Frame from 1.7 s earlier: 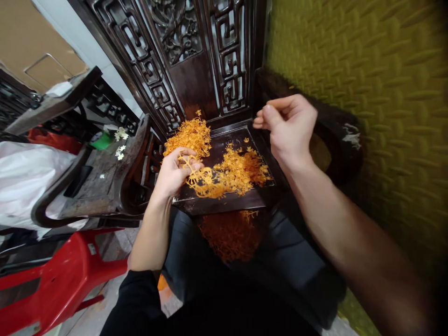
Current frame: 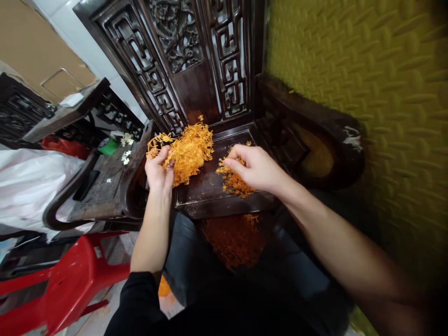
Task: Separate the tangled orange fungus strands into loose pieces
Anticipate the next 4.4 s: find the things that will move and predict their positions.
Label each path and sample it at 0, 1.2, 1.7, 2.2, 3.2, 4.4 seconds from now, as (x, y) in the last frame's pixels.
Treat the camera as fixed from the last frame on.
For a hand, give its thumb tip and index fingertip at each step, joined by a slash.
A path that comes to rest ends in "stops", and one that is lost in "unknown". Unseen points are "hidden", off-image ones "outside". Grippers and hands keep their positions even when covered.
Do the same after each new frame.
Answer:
branching orange fungus sprig: (168, 157) (199, 171) (181, 171) (192, 182) (222, 160) (247, 156)
left hand: (176, 149)/(167, 151) (196, 148)/(191, 153) (173, 147)/(167, 152) (177, 149)/(173, 155) (197, 180)/(194, 176) (237, 156)/(232, 158)
right hand: (222, 161)/(230, 166) (211, 172)/(216, 170) (233, 147)/(240, 155) (238, 165)/(237, 162) (232, 144)/(233, 136) (255, 129)/(255, 122)

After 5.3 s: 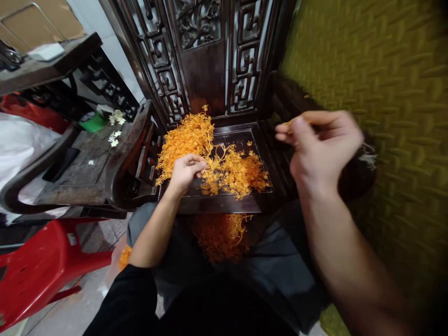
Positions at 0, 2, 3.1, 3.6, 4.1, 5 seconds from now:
branching orange fungus sprig: (217, 168) (203, 170) (212, 168) (212, 156) (184, 136) (210, 152)
left hand: (208, 163)/(204, 164) (198, 161)/(192, 163) (206, 156)/(196, 157) (204, 155)/(198, 155) (187, 151)/(176, 156) (199, 156)/(188, 160)

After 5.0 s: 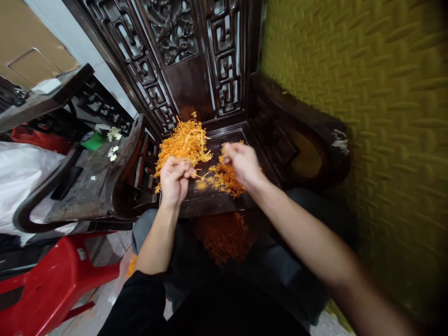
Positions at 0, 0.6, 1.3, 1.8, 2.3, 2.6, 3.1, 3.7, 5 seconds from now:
branching orange fungus sprig: (196, 157) (189, 154) (148, 146) (184, 164) (191, 168) (190, 171) (182, 165) (196, 170) (192, 173)
left hand: (185, 162)/(178, 166) (183, 159)/(178, 162) (151, 154)/(148, 160) (172, 156)/(172, 167) (181, 155)/(183, 144) (195, 162)/(183, 143) (203, 170)/(172, 141) (213, 181)/(194, 150) (196, 162)/(173, 146)
right hand: (225, 139)/(229, 151) (198, 171)/(200, 160) (240, 167)/(234, 166) (225, 164)/(222, 152) (205, 169)/(202, 166) (205, 175)/(197, 172) (209, 168)/(209, 169) (203, 175)/(202, 174) (213, 170)/(216, 170)

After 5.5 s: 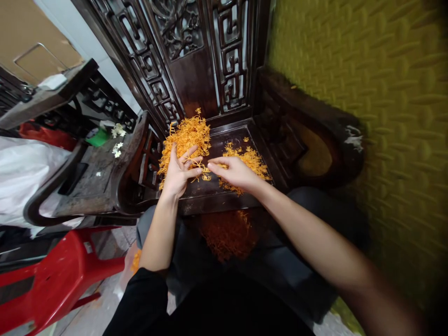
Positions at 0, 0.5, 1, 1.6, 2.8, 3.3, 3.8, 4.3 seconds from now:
branching orange fungus sprig: (194, 165) (180, 155) (181, 155) (179, 153) (202, 190) hidden hidden hidden
heap of loose orange fungus pieces: (250, 163) (250, 163) (250, 163) (250, 163) (250, 163) (250, 163) (225, 170) (224, 166)
left hand: (204, 170)/(174, 140) (198, 160)/(165, 139) (197, 161)/(166, 139) (195, 159)/(164, 138) (200, 210)/(208, 194) (224, 212)/(225, 198) (235, 160)/(233, 153) (232, 158)/(234, 155)
right hand: (209, 166)/(207, 167) (208, 162)/(214, 170) (204, 174)/(205, 178) (198, 182)/(202, 186) (250, 140)/(246, 141) (236, 162)/(240, 157) (241, 163)/(248, 154) (237, 157)/(237, 154)

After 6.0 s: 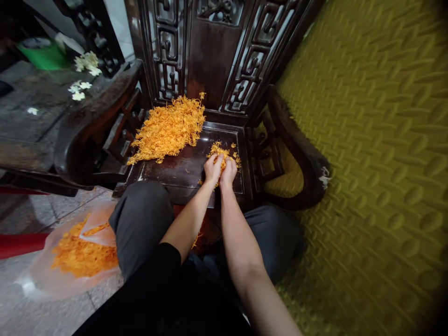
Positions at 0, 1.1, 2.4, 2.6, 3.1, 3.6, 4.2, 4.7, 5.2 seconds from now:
heap of loose orange fungus pieces: (222, 160) (240, 143) (81, 238) (89, 238) (79, 252) stops
small handful of orange fungus bits: hidden hidden (223, 157) (223, 157) (223, 157) (223, 157) (223, 157) (223, 157) (225, 148)
left hand: (221, 155)/(223, 155) (244, 137)/(240, 133) (88, 223)/(98, 221) (93, 227)/(101, 225) (77, 249)/(79, 240) (96, 239)/(83, 231) (143, 208)/(148, 198) (213, 167)/(215, 166) (225, 138)/(227, 136)
right hand: (228, 158)/(223, 156) (252, 140)/(245, 133) (91, 222)/(97, 218) (99, 222)/(107, 215) (81, 243)/(94, 228) (28, 245)/(32, 230) (220, 189)/(222, 180) (233, 161)/(233, 156) (215, 151)/(233, 140)

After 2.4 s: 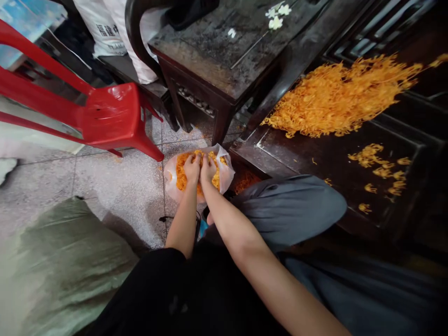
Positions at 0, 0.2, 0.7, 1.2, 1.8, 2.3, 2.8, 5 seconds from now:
heap of loose orange fungus pieces: (200, 164) (202, 167) (196, 174) stops
small handful of orange fungus bits: (379, 166) (379, 166) (379, 166) (379, 166) (379, 166) (379, 166) (392, 152) (194, 176)
left hand: (199, 155)/(202, 157) (197, 160)/(200, 162) (182, 170)/(182, 164) (198, 171)/(191, 159) (305, 172)/(312, 164) (367, 168)/(365, 169) (422, 138)/(421, 136) (187, 168)/(190, 161)
right hand: (201, 156)/(200, 155) (203, 159)/(205, 157) (187, 167)/(192, 161) (230, 150)/(230, 139) (355, 199)/(361, 190) (419, 178)/(420, 170) (374, 150)/(430, 147) (200, 167)/(200, 164)

